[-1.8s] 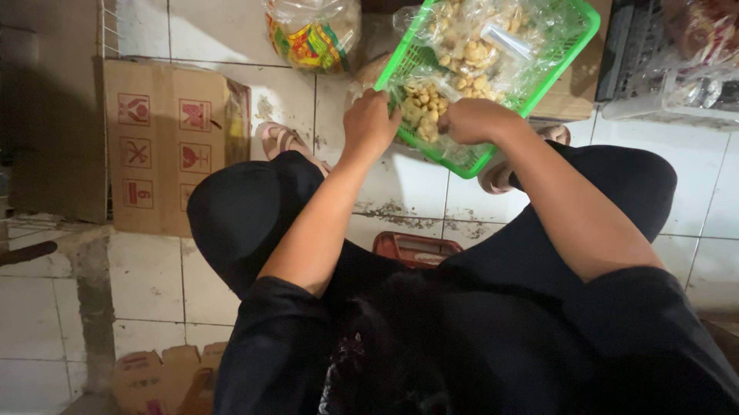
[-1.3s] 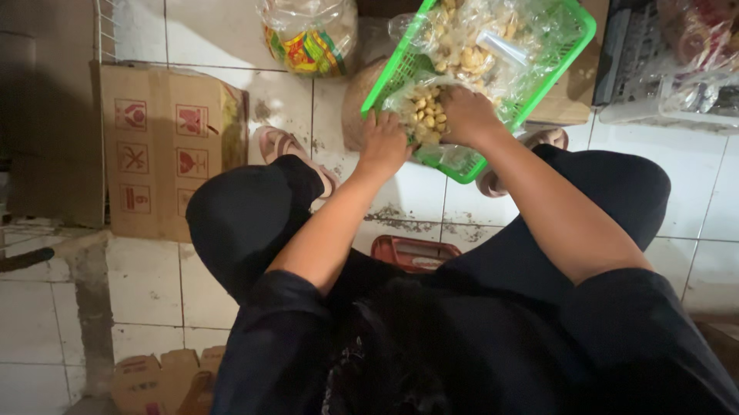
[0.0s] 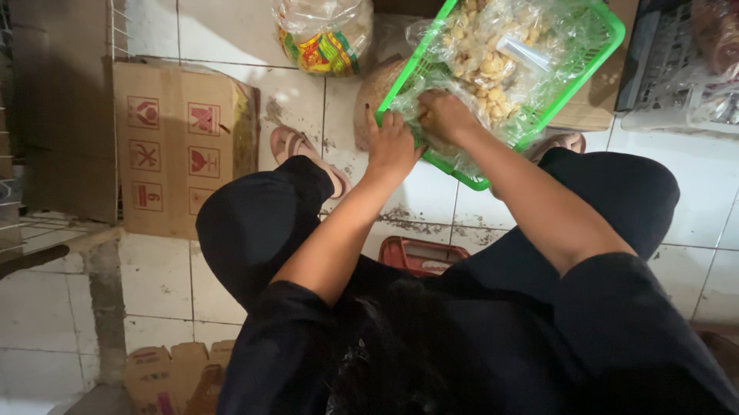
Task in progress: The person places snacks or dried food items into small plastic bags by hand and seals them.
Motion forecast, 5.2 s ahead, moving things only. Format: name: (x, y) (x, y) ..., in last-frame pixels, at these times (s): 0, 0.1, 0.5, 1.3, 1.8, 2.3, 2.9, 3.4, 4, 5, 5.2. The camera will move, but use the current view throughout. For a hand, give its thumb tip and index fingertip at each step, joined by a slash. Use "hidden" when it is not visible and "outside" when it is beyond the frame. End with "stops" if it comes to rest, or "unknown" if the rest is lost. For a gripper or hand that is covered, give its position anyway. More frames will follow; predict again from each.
small clear plastic bag of nuts: hidden hidden (428, 96) (437, 109) (442, 112) (439, 113) (440, 111) (442, 104) (439, 106) (405, 97) (410, 95)
handful of pale nuts: (430, 111) (431, 106) (472, 113) (465, 126) (467, 126) (462, 116) (451, 112) (449, 101) hidden hidden hidden
left hand: (422, 150)/(403, 131) (423, 141)/(407, 128) (429, 110)/(413, 89) (434, 95)/(437, 94) (444, 109)/(447, 99) (433, 102)/(434, 93) (430, 98)/(432, 92) (426, 99)/(430, 93) (427, 99)/(423, 85) (394, 87)/(389, 85) (393, 85)/(390, 87)
right hand: (424, 118)/(421, 101) (428, 116)/(425, 100) (463, 96)/(459, 93) (455, 106)/(449, 110) (456, 108)/(450, 113) (470, 97)/(453, 91) (467, 102)/(453, 94) (472, 104)/(458, 74) (452, 95)/(457, 88) (446, 97)/(443, 99) (442, 141)/(432, 104)

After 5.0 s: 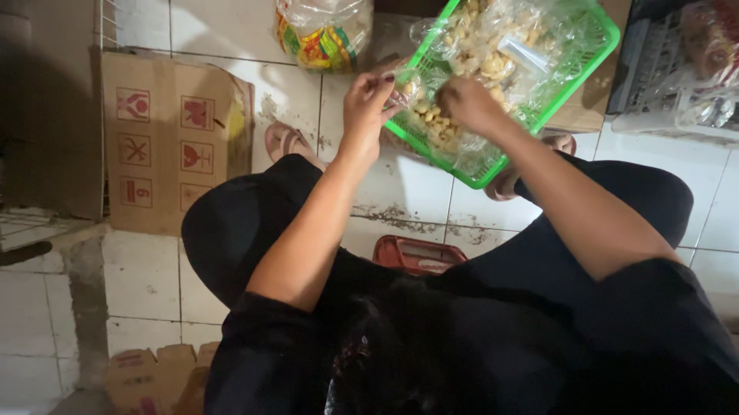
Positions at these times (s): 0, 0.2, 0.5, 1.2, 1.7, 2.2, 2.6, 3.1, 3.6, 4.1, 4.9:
small clear plastic bag of nuts: (403, 92) (410, 91) (418, 92) (429, 101) (474, 108) (472, 105) (471, 112) (463, 104) (469, 106) (622, 19) (530, 36)
handful of pale nuts: hidden hidden (439, 110) (483, 92) (458, 94) (448, 99) hidden hidden hidden hidden hidden
left hand: (392, 81)/(387, 80) (391, 80)/(388, 82) (392, 83)/(389, 84) (411, 85)/(405, 83) (425, 89)/(426, 87) (425, 90)/(426, 86) (430, 86)/(432, 78) (433, 100)/(426, 91) (428, 101)/(433, 101) (409, 93)/(410, 85) (451, 71)/(442, 45)
right hand: (443, 94)/(440, 96) (439, 138)/(429, 101) (431, 134)/(425, 102) (470, 96)/(469, 88) (458, 101)/(447, 83) (466, 96)/(447, 77) (452, 128)/(445, 55) (455, 79)/(449, 79) (463, 77)/(463, 81) (586, 25)/(584, 14) (526, 14)/(523, 9)

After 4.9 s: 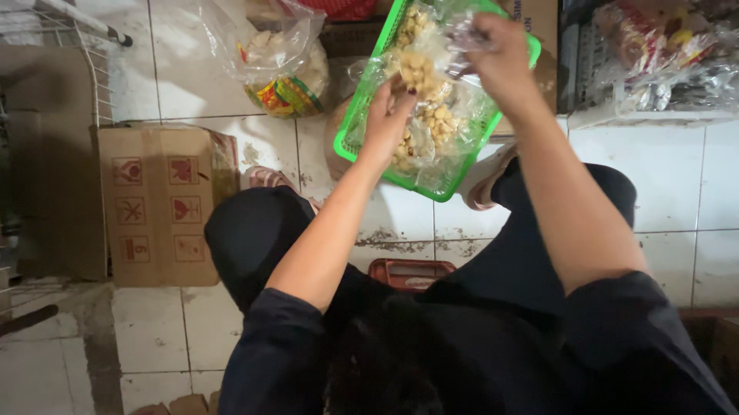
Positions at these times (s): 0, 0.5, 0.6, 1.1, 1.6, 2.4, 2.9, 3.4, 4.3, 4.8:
small clear plastic bag of nuts: (425, 67) (417, 57) (402, 63) stops
folded white bundle of plastic bags: (460, 76) (456, 76) (453, 75) (432, 93) (410, 127) (404, 123) (404, 115) (421, 104) (462, 77) (462, 77)
empty clear plastic bag: hidden hidden hidden hidden hidden (425, 126) (477, 72) (457, 87) (416, 116) (400, 117)
left hand: (409, 97)/(400, 76) (404, 84)/(394, 67) (408, 86)/(399, 69) (409, 93)/(406, 78) (410, 124)/(410, 120) (408, 122)/(407, 113) (409, 106)/(407, 101) (424, 83)/(439, 73) (375, 90)/(379, 87) (361, 84)/(361, 92)
right hand: (459, 42)/(456, 38) (475, 76)/(461, 66) (472, 89)/(455, 82) (450, 97)/(452, 92) (422, 131)/(423, 126) (424, 126)/(430, 125) (492, 56)/(497, 54) (475, 59)/(473, 83) (434, 114)/(448, 133) (434, 136)/(420, 118)

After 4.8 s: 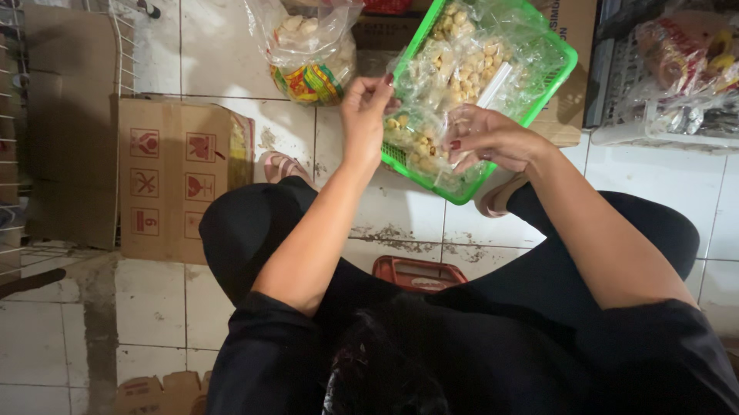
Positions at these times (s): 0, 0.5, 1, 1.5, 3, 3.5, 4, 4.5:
empty clear plastic bag: (425, 118) (416, 104) (421, 106) (419, 110) (425, 116) (429, 127) (440, 109) (446, 118)
left hand: (389, 81)/(387, 89) (355, 81)/(355, 80) (362, 89)/(359, 85) (366, 87)/(364, 87) (421, 89)/(425, 103) (420, 97)/(429, 97) (424, 83)/(434, 104) (423, 98)/(406, 104)
right hand: (458, 140)/(445, 120) (482, 106)/(479, 104) (485, 102)/(484, 98) (474, 113)/(471, 107) (414, 112)/(418, 116) (426, 99)/(433, 102) (441, 70)/(460, 87) (442, 79)/(458, 80)

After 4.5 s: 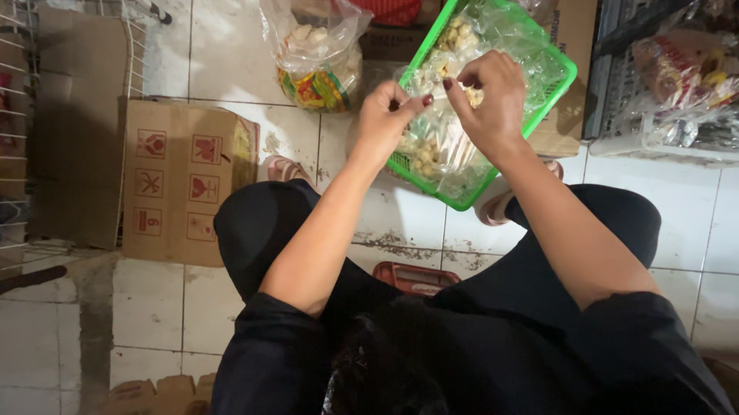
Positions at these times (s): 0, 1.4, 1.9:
empty clear plastic bag: (450, 124) (427, 112) (438, 116)
left hand: (427, 104)/(410, 110) (413, 111)/(407, 101) (432, 126)/(433, 124)
right hand: (448, 87)/(463, 88) (448, 88)/(446, 90) (444, 101)/(447, 93)

